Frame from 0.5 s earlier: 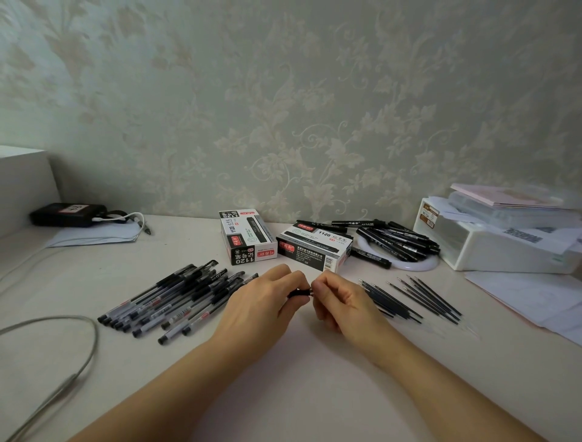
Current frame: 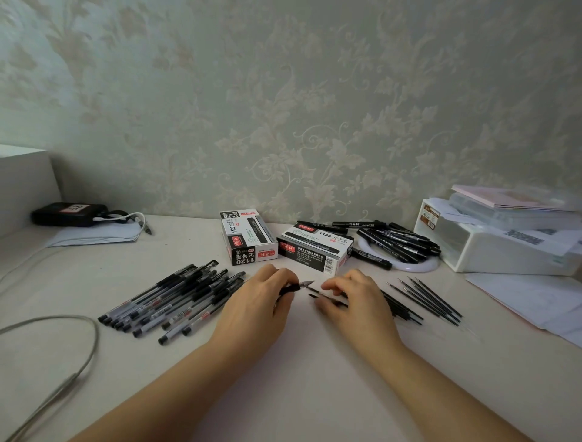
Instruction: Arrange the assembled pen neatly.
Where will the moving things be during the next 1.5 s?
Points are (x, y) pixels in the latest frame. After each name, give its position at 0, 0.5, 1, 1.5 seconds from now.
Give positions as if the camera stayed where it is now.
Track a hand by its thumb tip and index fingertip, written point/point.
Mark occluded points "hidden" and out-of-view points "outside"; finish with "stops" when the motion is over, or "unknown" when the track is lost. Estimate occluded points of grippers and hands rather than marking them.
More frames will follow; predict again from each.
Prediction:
black-grip gel pen: (288, 289) (291, 286) (295, 288) (313, 305)
pen cap with black clip: (320, 298) (331, 275) (315, 285) (327, 295)
left hand: (293, 288)/(299, 279) (298, 286)/(303, 280) (307, 287)/(301, 287) (322, 297)/(314, 303)
right hand: (316, 299)/(319, 291) (334, 270)/(331, 276) (322, 280)/(312, 281) (331, 264)/(325, 268)

